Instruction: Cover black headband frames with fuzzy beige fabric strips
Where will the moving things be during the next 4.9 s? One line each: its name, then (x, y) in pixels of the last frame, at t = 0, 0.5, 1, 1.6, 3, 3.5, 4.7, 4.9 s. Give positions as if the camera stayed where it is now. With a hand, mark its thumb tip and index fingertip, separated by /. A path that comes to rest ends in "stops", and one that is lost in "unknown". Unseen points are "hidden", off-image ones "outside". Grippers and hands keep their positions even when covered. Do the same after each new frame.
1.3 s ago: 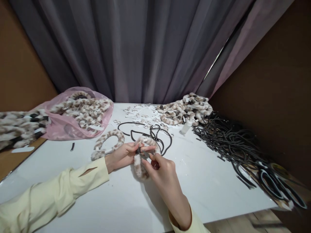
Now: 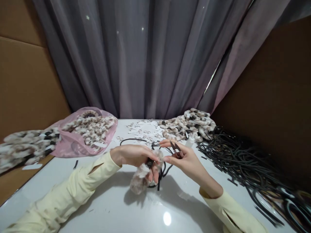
fuzzy beige spotted ring with black wrap: (146, 172) (147, 174) (151, 167) (155, 167) (155, 155) (152, 164) (147, 167) (150, 169)
pink thread snips: (177, 150) (166, 158) (170, 150) (172, 149) (166, 172) (166, 171) (167, 159) (169, 157)
left hand: (162, 159)/(157, 170) (150, 158)/(154, 172) (148, 153)/(152, 152) (154, 154)/(159, 151) (160, 167)/(154, 167) (161, 162)/(153, 169) (155, 153)/(147, 162) (157, 156)/(145, 163)
right hand: (161, 155)/(161, 148) (157, 161)/(158, 157) (165, 149)/(162, 153) (163, 155)/(161, 156) (168, 165)/(159, 158) (170, 162)/(158, 157) (158, 163)/(154, 159) (160, 162)/(156, 164)

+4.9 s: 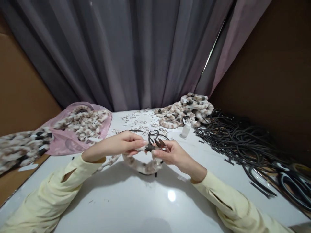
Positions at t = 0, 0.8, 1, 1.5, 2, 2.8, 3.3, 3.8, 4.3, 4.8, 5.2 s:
fuzzy beige spotted ring with black wrap: (143, 159) (152, 151) (151, 153) (150, 152) (148, 155) (149, 144) (145, 134) (150, 142) (149, 146) (149, 152) (147, 157)
pink thread snips: (163, 145) (167, 153) (165, 163) (165, 161) (170, 151) (173, 137) (172, 146) hidden hidden hidden (180, 151)
left hand: (149, 145)/(137, 153) (145, 150)/(154, 150) (144, 150)/(155, 150) (147, 151)/(153, 148) (151, 146)/(143, 158) (151, 137)/(146, 149) (143, 141)/(145, 144) (145, 155)/(149, 156) (145, 159)/(150, 160) (146, 153)/(151, 153) (151, 150)/(146, 158)
right hand: (152, 151)/(150, 153) (167, 154)/(162, 158) (171, 156)/(159, 158) (165, 151)/(155, 147) (165, 150)/(154, 148) (166, 138)/(167, 134) (168, 148)/(175, 150) (158, 156)/(154, 148) (152, 163)/(147, 150) (153, 157)/(154, 153) (156, 151)/(154, 153)

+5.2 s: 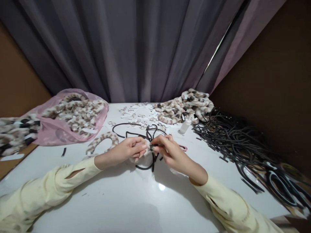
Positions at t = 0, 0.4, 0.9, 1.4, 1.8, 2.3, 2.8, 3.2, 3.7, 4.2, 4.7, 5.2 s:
fuzzy beige spotted ring with black wrap: (146, 151) (145, 155) (144, 155) (142, 157) (142, 157) (142, 152) (139, 153) (139, 154) (139, 156) (144, 165) (142, 170) (141, 170)
left hand: (150, 145)/(144, 153) (149, 145)/(139, 153) (150, 143)/(140, 154) (147, 145)/(141, 152) (147, 146)/(143, 153) (141, 137)/(139, 138) (151, 173)/(143, 168) (148, 170)/(143, 171) (147, 170)/(143, 172) (143, 165)/(143, 164) (141, 152)/(139, 157) (143, 153)/(131, 160)
right hand: (155, 146)/(153, 148) (154, 148)/(152, 148) (154, 145)/(151, 142) (153, 152)/(149, 147) (153, 151)/(151, 145) (151, 148)/(152, 144) (149, 145)/(149, 138) (149, 150)/(144, 145) (148, 154)/(145, 146) (150, 157)/(146, 147) (154, 155)/(147, 145) (151, 154)/(144, 149)

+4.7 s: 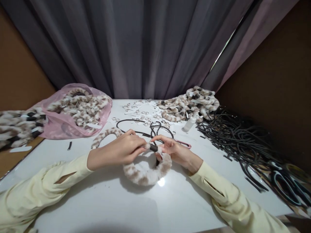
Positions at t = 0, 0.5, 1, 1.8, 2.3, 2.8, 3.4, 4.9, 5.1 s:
fuzzy beige spotted ring with black wrap: (148, 166) (147, 166) (147, 164) (147, 150) (149, 151) (149, 152) (148, 152) (147, 154) (150, 149)
left hand: (147, 148)/(144, 152) (149, 149)/(137, 156) (149, 151)/(136, 157) (144, 152)/(139, 159) (147, 156)/(143, 158) (149, 156)/(147, 160) (147, 159)/(146, 160) (154, 149)/(145, 163) (151, 146)/(152, 148)
right hand: (160, 151)/(152, 141) (157, 150)/(150, 146) (155, 149)/(149, 145) (160, 158)/(157, 158) (160, 163)/(164, 166) (160, 163)/(164, 169) (152, 160)/(149, 158) (156, 151)/(153, 155) (155, 147)/(161, 160)

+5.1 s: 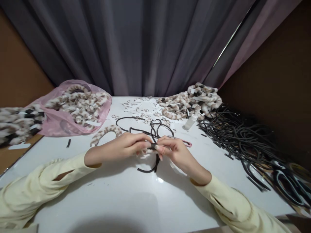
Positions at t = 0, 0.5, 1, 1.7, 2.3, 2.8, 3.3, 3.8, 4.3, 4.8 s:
fuzzy beige spotted ring with black wrap: (149, 148) (147, 157) (149, 149) (150, 148) (150, 150) (146, 157) (143, 154) (149, 136) (113, 142) (114, 145)
black cord strip: (149, 171) (149, 171) (149, 171) (149, 171) (149, 171) (149, 171) (149, 171) (149, 171) (148, 169) (155, 137)
left hand: (150, 145)/(151, 146) (143, 154)/(154, 150) (141, 149)/(153, 149) (149, 146)/(142, 158) (147, 156)/(144, 167) (149, 154)/(148, 166) (146, 149)/(139, 165) (140, 130)/(141, 132) (108, 128)/(112, 138) (112, 133)/(108, 144)
right hand: (154, 146)/(160, 159) (151, 150)/(159, 164) (160, 155)/(152, 154) (158, 150)/(155, 148) (161, 152)/(154, 154) (162, 153)/(153, 156) (159, 152)/(150, 153) (156, 130)/(150, 124) (143, 167)/(143, 166) (153, 130)/(154, 131)

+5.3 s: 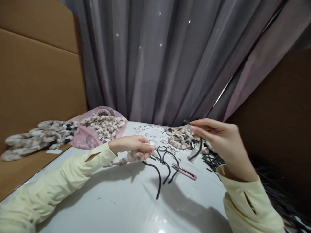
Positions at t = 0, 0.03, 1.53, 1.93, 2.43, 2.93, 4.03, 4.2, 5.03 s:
fuzzy beige spotted ring with black wrap: hidden hidden (151, 161) (149, 159) (151, 161) (162, 161) (157, 167) (157, 166) (156, 157)
black cord strip: (200, 142) (199, 144) (169, 159) (163, 156) (179, 169) (192, 181) (192, 160) (183, 159) (172, 164)
right hand: (191, 127)/(191, 125) (188, 131)/(188, 130) (166, 145)/(162, 151) (168, 148)/(157, 146) (160, 147)/(163, 151) (166, 163)/(165, 162) (178, 146)/(180, 153) (174, 146)/(174, 150) (166, 145)/(162, 150)

